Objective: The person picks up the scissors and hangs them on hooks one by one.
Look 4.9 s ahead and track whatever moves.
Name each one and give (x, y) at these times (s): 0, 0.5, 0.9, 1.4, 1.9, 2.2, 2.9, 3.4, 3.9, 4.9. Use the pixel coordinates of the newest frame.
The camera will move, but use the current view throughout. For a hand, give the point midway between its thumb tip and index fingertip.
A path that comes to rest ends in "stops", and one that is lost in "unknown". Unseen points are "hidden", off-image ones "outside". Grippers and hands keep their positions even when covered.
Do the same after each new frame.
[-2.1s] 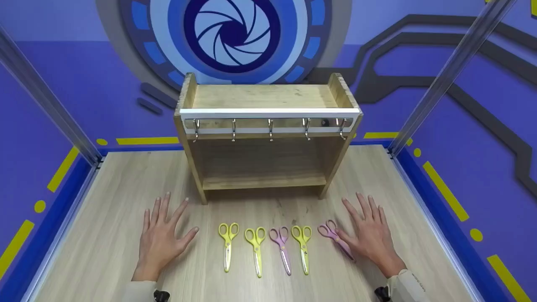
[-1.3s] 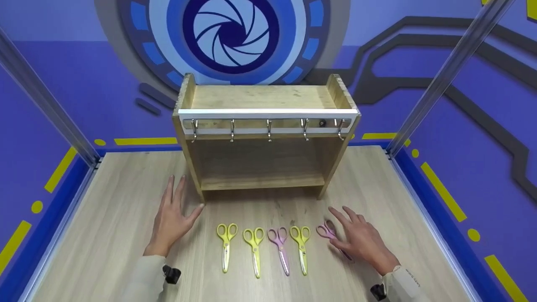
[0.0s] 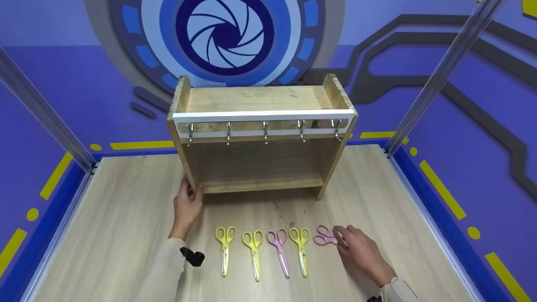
pink scissors: (334, 241) (335, 241) (334, 240) (337, 240) (339, 211) (340, 187) (337, 157) (333, 155) stops
right hand: (338, 240) (340, 246) (340, 246) (343, 243) (344, 216) (346, 193) (341, 165) (336, 163) (332, 163) (329, 163)

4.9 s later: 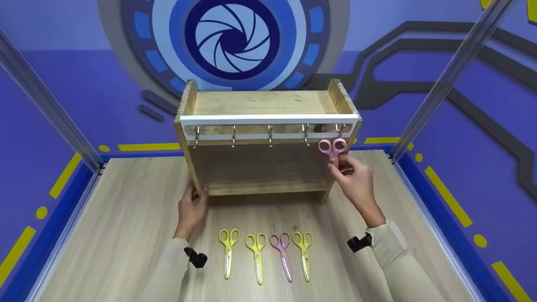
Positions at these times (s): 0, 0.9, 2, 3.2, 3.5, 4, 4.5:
yellow scissors: (304, 253) (304, 253) (305, 253) (312, 247) (316, 244) stops
right hand: (333, 167) (338, 200) (303, 254) (319, 253) (323, 251) stops

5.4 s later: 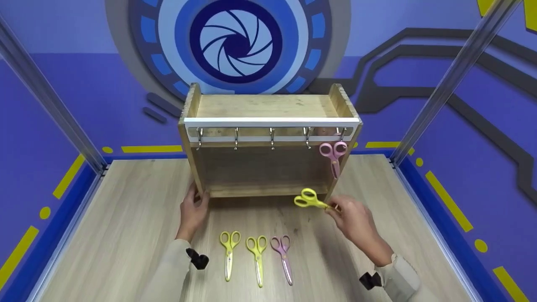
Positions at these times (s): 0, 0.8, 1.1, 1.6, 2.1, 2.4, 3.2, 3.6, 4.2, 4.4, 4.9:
yellow scissors: (320, 204) (315, 169) (313, 167) (310, 167) (308, 166) (305, 165) stops
right hand: (328, 213) (322, 180) (319, 179) (315, 180) (312, 179) (309, 178) (306, 176) (307, 177) (309, 190) (305, 201) (286, 234)

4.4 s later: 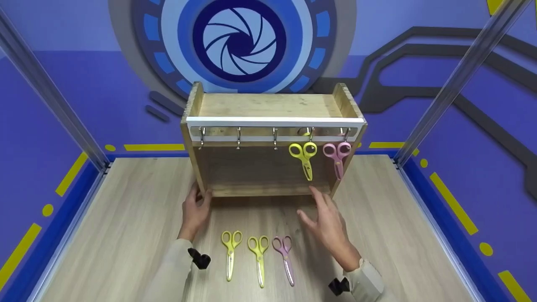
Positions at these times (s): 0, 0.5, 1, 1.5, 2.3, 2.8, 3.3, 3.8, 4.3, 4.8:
pink scissors: (285, 258) (285, 258) (285, 258) (285, 257) (286, 258) (286, 259) (287, 260) (286, 260) (288, 236) (286, 198)
right hand: (307, 202) (288, 235) (282, 256) (284, 261) (296, 256) (300, 255) (302, 260) (301, 260) (304, 238) (300, 202)

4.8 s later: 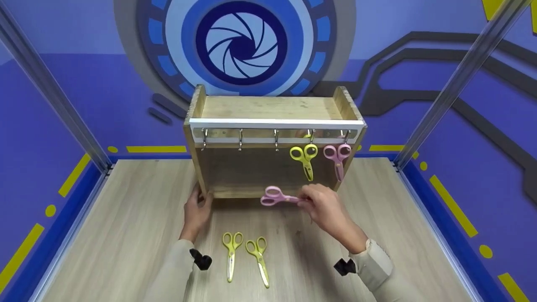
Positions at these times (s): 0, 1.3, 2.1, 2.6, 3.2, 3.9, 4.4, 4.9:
pink scissors: (287, 199) (280, 169) (276, 167) stops
right hand: (301, 204) (288, 183) (281, 181) (279, 182) (279, 183) (282, 192) (266, 235) (259, 260)

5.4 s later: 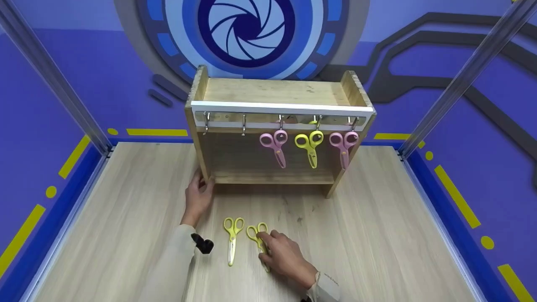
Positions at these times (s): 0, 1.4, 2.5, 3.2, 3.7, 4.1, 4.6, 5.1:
yellow scissors: (261, 245) (262, 239) (265, 228) (259, 182) (251, 161) (248, 157) (246, 155) (245, 153)
right hand: (262, 247) (275, 240) (277, 233) (271, 190) (261, 173) (256, 171) (254, 170) (251, 168)

